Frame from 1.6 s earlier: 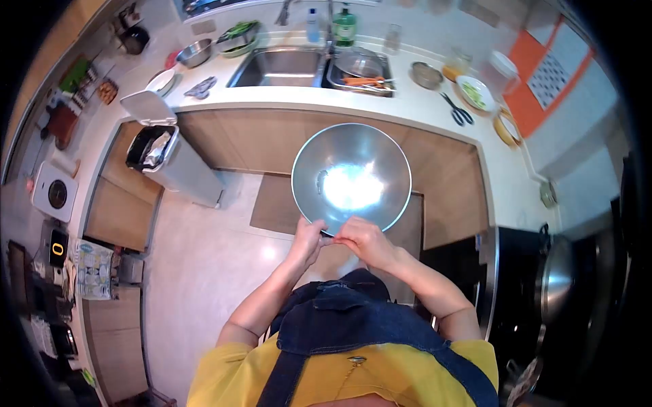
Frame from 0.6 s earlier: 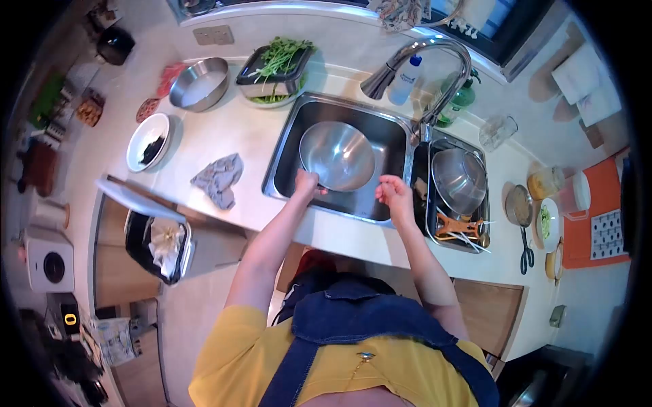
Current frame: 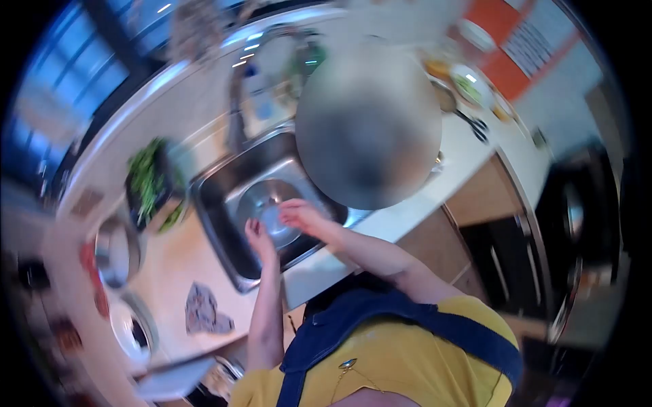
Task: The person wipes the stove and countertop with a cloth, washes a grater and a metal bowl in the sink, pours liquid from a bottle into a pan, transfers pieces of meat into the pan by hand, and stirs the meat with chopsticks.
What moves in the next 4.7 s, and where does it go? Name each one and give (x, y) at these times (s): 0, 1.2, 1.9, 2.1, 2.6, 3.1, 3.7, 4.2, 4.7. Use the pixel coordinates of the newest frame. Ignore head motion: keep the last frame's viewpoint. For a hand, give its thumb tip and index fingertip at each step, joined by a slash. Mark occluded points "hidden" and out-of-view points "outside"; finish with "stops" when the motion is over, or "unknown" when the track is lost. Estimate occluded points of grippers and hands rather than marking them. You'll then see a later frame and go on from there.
chrome faucet lever: (308, 123) (308, 123) (308, 123) (308, 123) (308, 123) (308, 123) (308, 123) (541, 240) (538, 236)
left hand: (260, 223)/(252, 219) (573, 313)/(573, 314) (588, 293)/(587, 292) (589, 291)/(589, 289) (590, 278)/(590, 274) (570, 307)/(570, 303) (545, 310)/(543, 307) (524, 291)/(521, 287) (506, 288)/(502, 285)
right hand: (285, 210)/(281, 207) (574, 319)/(575, 317) (589, 281)/(590, 278) (591, 279)/(592, 277) (594, 274)/(595, 272) (581, 283)/(581, 284) (556, 253)/(553, 259) (542, 246)/(537, 252) (537, 249)/(534, 253)

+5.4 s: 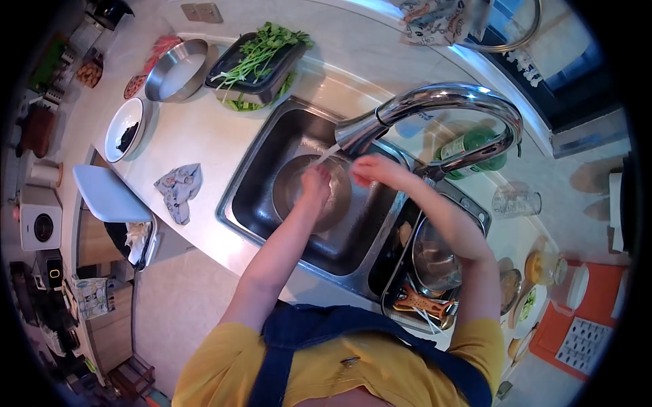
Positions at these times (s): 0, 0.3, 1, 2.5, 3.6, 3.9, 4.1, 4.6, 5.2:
chrome faucet lever: (428, 180) (428, 180) (428, 180) (420, 188) (418, 186) (418, 186) (418, 186) (425, 189) (418, 192)
left hand: (317, 163)/(320, 160) (301, 149)/(307, 151) (314, 148)/(321, 148) (325, 142)/(332, 153) (339, 153)/(341, 152) (344, 133)/(349, 144) (334, 138)/(345, 144) (343, 160)/(342, 164) (299, 186)/(314, 183)
right hand: (353, 167)/(350, 174) (303, 137)/(300, 146) (312, 165)/(313, 158) (431, 202)/(434, 209) (323, 133)/(327, 146) (342, 138)/(336, 138) (342, 142)/(339, 146) (421, 195)/(440, 210) (324, 189)/(316, 171)

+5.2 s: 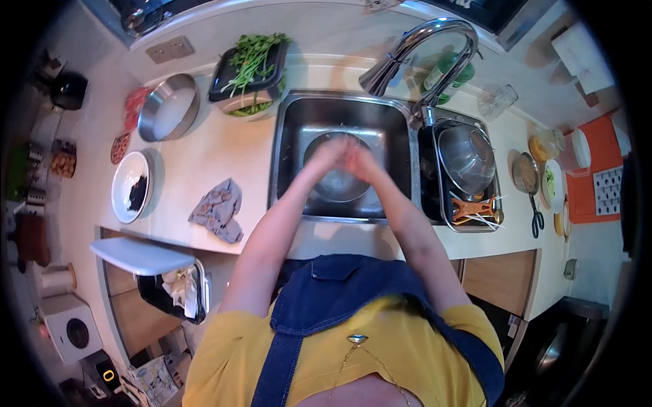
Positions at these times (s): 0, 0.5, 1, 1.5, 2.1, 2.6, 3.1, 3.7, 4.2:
grey patterned cloth: (218, 211) (218, 204) (357, 168) (488, 320) outside outside stops
left hand: (344, 143)/(352, 138) (232, 211)/(223, 202) (355, 156)/(371, 159) (486, 328)/(488, 322) outside outside outside outside outside
right hand: (364, 137)/(349, 129) (323, 165)/(321, 161) (372, 161)/(368, 153) (499, 329)/(496, 323) outside outside outside outside outside

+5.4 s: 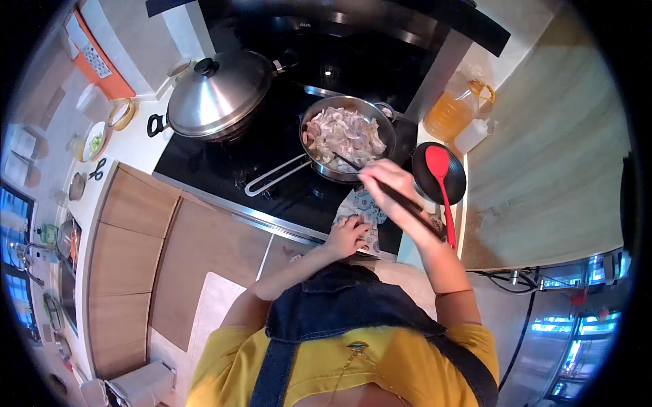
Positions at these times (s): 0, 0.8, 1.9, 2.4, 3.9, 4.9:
grey patterned cloth: (360, 216) (303, 203) stops
long dark chopsticks: (389, 193) (411, 185) (353, 213) (338, 211) (374, 160) (415, 174)
left hand: (363, 239)/(366, 224) (270, 185)/(259, 165) (284, 204)/(283, 180) stops
right hand: (368, 179)/(370, 176) (390, 164)/(388, 162) (340, 192)/(338, 185) (332, 196)/(330, 190) (363, 139)/(362, 137) (397, 155)/(393, 146)

